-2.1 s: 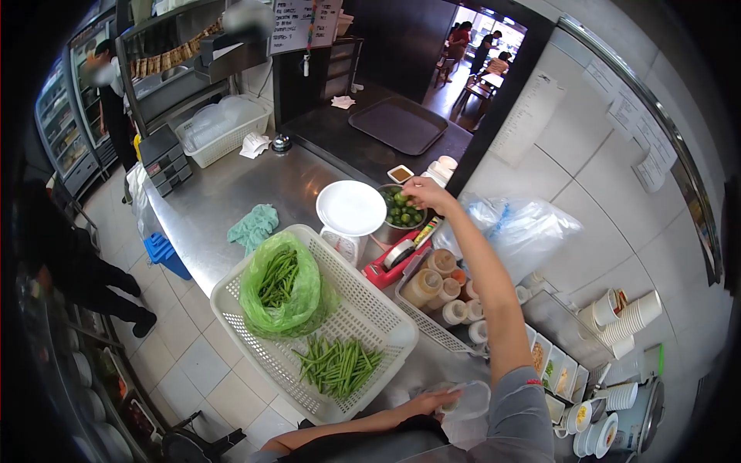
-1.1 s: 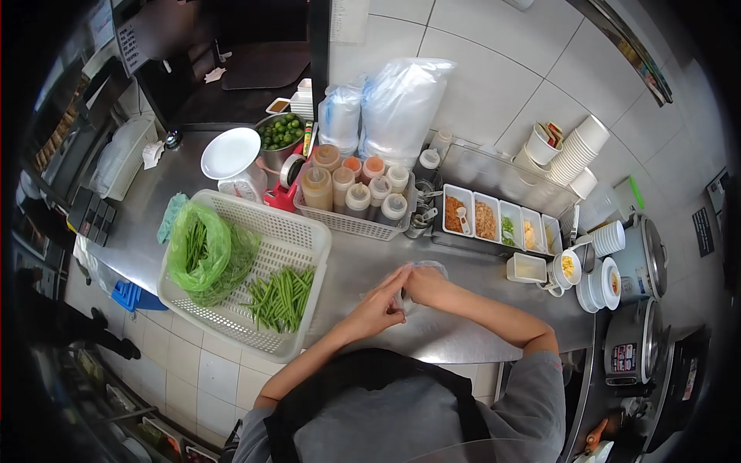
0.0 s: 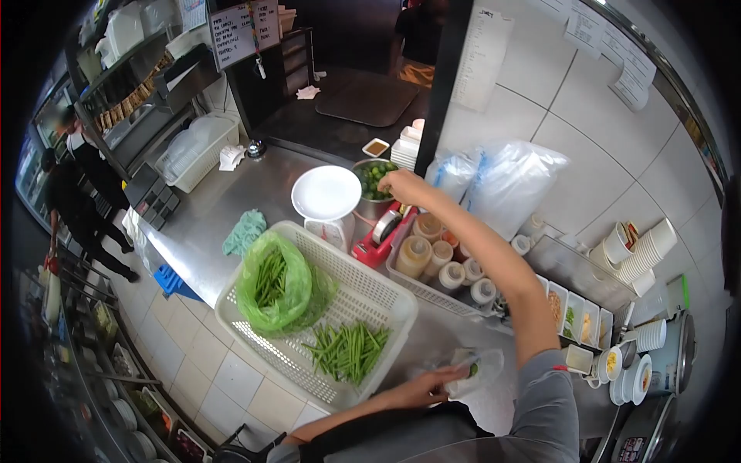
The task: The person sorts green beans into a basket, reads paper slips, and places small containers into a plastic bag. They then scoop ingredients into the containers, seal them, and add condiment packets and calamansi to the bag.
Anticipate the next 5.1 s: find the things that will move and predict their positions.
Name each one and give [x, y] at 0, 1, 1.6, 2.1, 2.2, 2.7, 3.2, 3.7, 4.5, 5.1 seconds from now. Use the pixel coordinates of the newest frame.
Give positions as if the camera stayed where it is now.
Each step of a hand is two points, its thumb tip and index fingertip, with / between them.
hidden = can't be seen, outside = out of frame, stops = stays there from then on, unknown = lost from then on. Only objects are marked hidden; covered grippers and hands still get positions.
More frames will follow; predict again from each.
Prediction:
small clear plastic bag: [475, 372] [478, 366] [469, 366] [470, 362] [474, 364] [476, 368] [476, 366] [474, 357] [486, 384] [479, 374]
green calamansi: [472, 370] [472, 370] hidden hidden hidden hidden hidden hidden [495, 375] [487, 367]
green calamansi: hidden hidden [463, 369] [450, 362] [455, 361] hidden hidden hidden hidden hidden
left hand: [444, 400]/[470, 370] [460, 390]/[471, 370] [450, 390]/[475, 350] [454, 387]/[485, 348] [456, 388]/[487, 349] [459, 394]/[490, 354] [457, 389]/[486, 358] [454, 389]/[470, 379] [457, 389]/[456, 384] [457, 382]/[472, 361]
right hand: [394, 191]/[380, 189] [383, 192]/[376, 174] [459, 378]/[461, 359] [448, 372]/[449, 354] [454, 371]/[454, 357] [460, 359]/[460, 356] [463, 361]/[465, 358] [462, 359]/[463, 355] [504, 393]/[510, 387] [494, 393]/[502, 355]

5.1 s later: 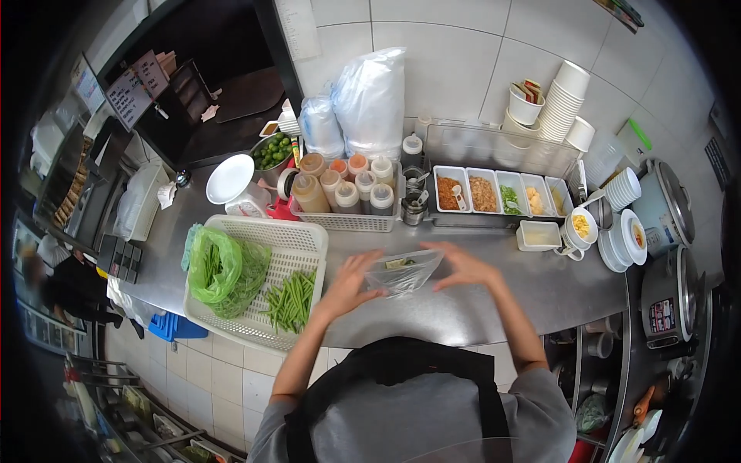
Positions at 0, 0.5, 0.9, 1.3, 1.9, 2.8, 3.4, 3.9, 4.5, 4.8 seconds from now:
small clear plastic bag: [403, 272] [389, 271] [397, 264] [399, 270] [398, 271] [411, 276] [429, 241] [417, 277] [414, 280] [420, 284]
left hand: [380, 286]/[384, 261] [408, 282]/[402, 255] [398, 276]/[399, 260] [401, 274]/[399, 264] [406, 273]/[403, 257] [410, 283]/[407, 275] [421, 253]/[423, 246] [418, 277]/[412, 271] [414, 282]/[416, 273] [417, 282]/[419, 276]
right hand: [434, 289]/[424, 247] [384, 265]/[377, 259] [391, 254]/[386, 259] [391, 269]/[386, 261] [389, 268]/[384, 265] [425, 282]/[430, 279] [429, 290]/[431, 298] [431, 260]/[431, 250] [428, 271]/[425, 278] [434, 269]/[428, 277]

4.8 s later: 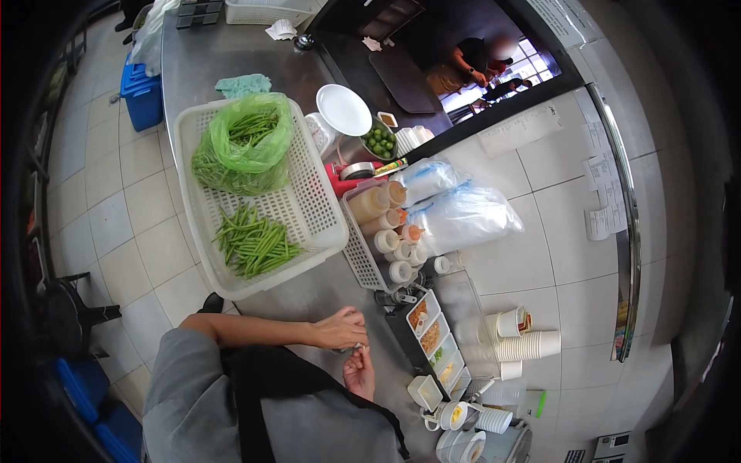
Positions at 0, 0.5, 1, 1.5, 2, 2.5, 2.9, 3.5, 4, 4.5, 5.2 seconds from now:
small clear plastic bag: [353, 347] [365, 338] [366, 338] [361, 342] [364, 339] [360, 339] [361, 341] [359, 341] [322, 147] [301, 68] [297, 71]
left hand: [357, 346]/[363, 345] [361, 338]/[365, 335] [363, 338]/[363, 334] [364, 342]/[361, 339] [366, 341]/[361, 339] [363, 341]/[362, 334] [362, 342]/[362, 339] [363, 338]/[361, 342] [323, 129]/[317, 155] [311, 54]/[310, 63] [273, 105]/[292, 96]
right hand: [369, 349]/[360, 349] [356, 343]/[371, 344] [362, 340]/[378, 343] [363, 340]/[380, 339] [359, 346]/[366, 341] [361, 343]/[359, 346] [367, 341]/[364, 344] [406, 353]/[393, 349] [368, 299]/[355, 297] [284, 254]/[325, 256] [243, 140]/[250, 138]

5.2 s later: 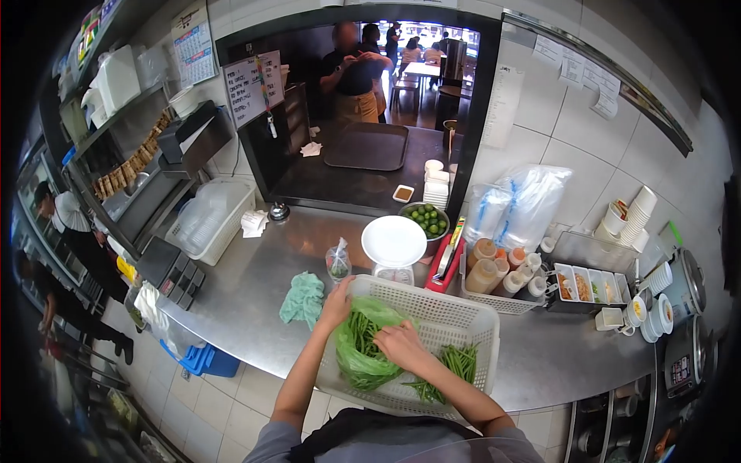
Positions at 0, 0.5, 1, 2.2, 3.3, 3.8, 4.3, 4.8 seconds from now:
single green bean: hidden hidden hidden [359, 309] [341, 292] [361, 322] [357, 316] [350, 312]
left hand: [349, 296]/[352, 277] [371, 312]/[374, 296] [375, 332]/[373, 331] [359, 317]/[369, 322] [341, 305]/[349, 306] [372, 324]/[374, 320] [362, 317]/[365, 315] [344, 311]/[350, 321]
right hand: [377, 346]/[377, 339] [387, 356]/[391, 350] [385, 338]/[389, 337] [372, 330]/[365, 320] [372, 357]/[370, 352] [374, 351]/[378, 347] [369, 341]/[362, 338] [379, 331]/[379, 331]

